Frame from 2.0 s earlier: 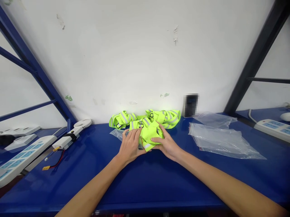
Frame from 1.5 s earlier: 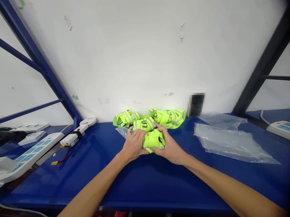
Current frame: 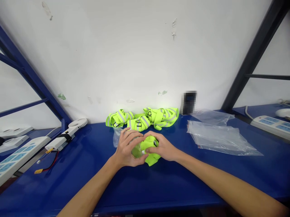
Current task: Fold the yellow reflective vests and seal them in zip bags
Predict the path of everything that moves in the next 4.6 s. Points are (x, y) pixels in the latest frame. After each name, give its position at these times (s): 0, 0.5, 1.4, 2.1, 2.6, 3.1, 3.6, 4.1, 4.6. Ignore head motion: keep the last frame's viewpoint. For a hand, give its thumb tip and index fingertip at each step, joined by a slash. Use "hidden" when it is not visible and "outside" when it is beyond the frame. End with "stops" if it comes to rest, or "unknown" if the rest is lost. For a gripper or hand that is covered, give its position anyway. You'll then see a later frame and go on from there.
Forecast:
yellow reflective vest: (148, 149) (154, 143) (155, 146) (149, 146) (151, 156) (135, 146) (139, 143) (142, 145) (142, 137)
clear zip bag: (123, 142) (140, 144) (134, 143) (138, 145) (136, 147) (132, 146) (139, 143) (141, 145) (142, 137)
left hand: (147, 153)/(146, 139) (150, 156)/(148, 132) (159, 160)/(156, 135) (154, 162)/(154, 134) (159, 175)/(162, 145) (158, 151)/(160, 146) (141, 145)/(139, 133) (148, 148)/(146, 134) (146, 144)/(141, 126)
right hand: (147, 150)/(144, 141) (154, 140)/(150, 127) (159, 129)/(156, 134) (154, 140)/(150, 132) (158, 161)/(146, 143) unknown

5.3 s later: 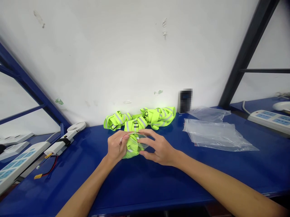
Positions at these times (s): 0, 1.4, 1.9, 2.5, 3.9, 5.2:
yellow reflective vest: (131, 146) (133, 152) (135, 153) (135, 155) (136, 156) (134, 155)
clear zip bag: (134, 145) (133, 150) (135, 152) (134, 154) (135, 155) (133, 154)
left hand: (127, 136)/(134, 135) (138, 135)/(135, 142) (139, 137)/(140, 140) (139, 138)/(140, 141) (140, 140)/(141, 141) (138, 140)/(138, 142)
right hand: (142, 152)/(138, 142) (145, 144)/(140, 141) (143, 141)/(140, 131) (142, 140)/(141, 142) (142, 141)/(141, 144) (142, 143)/(141, 146)

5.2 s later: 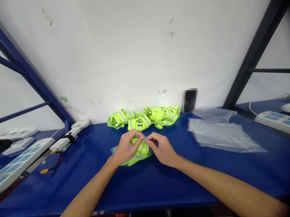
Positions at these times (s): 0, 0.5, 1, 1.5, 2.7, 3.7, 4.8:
yellow reflective vest: (138, 153) (136, 151) (136, 151) (137, 150) (132, 156) (135, 158) (134, 155)
left hand: (143, 138)/(143, 140) (141, 134)/(141, 137) (141, 134)/(141, 136) (142, 134)/(142, 136) (144, 139)/(143, 142) (144, 137)/(145, 141) (134, 129)/(139, 136)
right hand: (146, 141)/(146, 144) (147, 141)/(145, 143) (148, 141)/(146, 143) (147, 141)/(146, 143) (146, 143)/(145, 146) (145, 141)/(148, 147) (147, 145)/(153, 149)

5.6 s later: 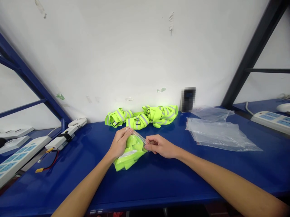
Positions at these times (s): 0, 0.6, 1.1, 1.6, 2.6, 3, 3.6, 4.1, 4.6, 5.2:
yellow reflective vest: (130, 153) (131, 153) (131, 154) (131, 154) (122, 149) (76, 147) (79, 148) stops
clear zip bag: (131, 151) (133, 151) (133, 152) (132, 152) (125, 149) (82, 143) (82, 147) stops
yellow reflective vest: (137, 122) (137, 122) (137, 122) (137, 122) (137, 122) (137, 122) (137, 120) (130, 129) (128, 130) (146, 131)
clear zip bag: (212, 130) (212, 130) (212, 130) (212, 130) (212, 130) (214, 132) (161, 139) (169, 143) stops
left hand: (132, 129)/(136, 137) (133, 129)/(135, 139) (136, 131)/(138, 140) (136, 131)/(139, 139) (127, 151)/(129, 136) (98, 137)/(102, 128) (138, 125)/(137, 116) (123, 126)/(128, 126) (123, 124)/(130, 122) (129, 123)/(130, 127)
right hand: (144, 149)/(151, 149) (144, 144)/(149, 148) (144, 144)/(148, 148) (143, 140)/(150, 147) (174, 134)/(170, 125) (211, 129)/(206, 126) (149, 145)/(154, 145) (149, 135)/(148, 128) (137, 142)/(134, 130) (156, 117)/(153, 113)

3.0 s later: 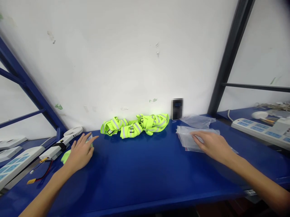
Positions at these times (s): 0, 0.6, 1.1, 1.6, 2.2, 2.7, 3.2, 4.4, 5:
yellow reflective vest: (131, 130) (131, 128) (125, 137) (122, 137) (138, 138) (135, 143) (134, 148) (147, 159) (138, 144)
clear zip bag: (196, 137) (149, 144) (162, 137) stops
left hand: (93, 145)/(98, 137) (132, 133)/(132, 124) (118, 134)/(123, 134) (118, 132)/(125, 130) (123, 132)/(124, 135) (130, 135)/(124, 125) (131, 135)/(129, 132) (121, 144)/(130, 142) (109, 129)/(114, 122)
right hand: (195, 135)/(191, 132) (141, 152)/(147, 152) (140, 142)/(141, 135) (131, 149)/(128, 138) (147, 125)/(145, 121) (145, 127)/(142, 125) (140, 134)/(138, 130) (159, 120)/(153, 121) (167, 116)/(160, 117)

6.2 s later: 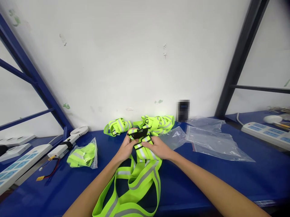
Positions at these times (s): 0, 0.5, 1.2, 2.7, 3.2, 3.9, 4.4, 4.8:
yellow reflective vest: (140, 166) (142, 164) (140, 166) (143, 156) (146, 154) (147, 158) (140, 158) (142, 151)
left hand: (137, 138)/(137, 129) (137, 136)/(137, 132) (136, 139)/(136, 133) (142, 141)/(141, 134) (140, 140)/(138, 127) (133, 133)/(141, 130) (135, 136)/(134, 127) (139, 138)/(136, 128)
right hand: (142, 144)/(142, 144) (146, 137)/(144, 134) (144, 141)/(144, 133) (146, 139)/(147, 126) (152, 131)/(154, 121) (150, 136)/(148, 131) (144, 140)/(144, 127) (146, 137)/(148, 126)

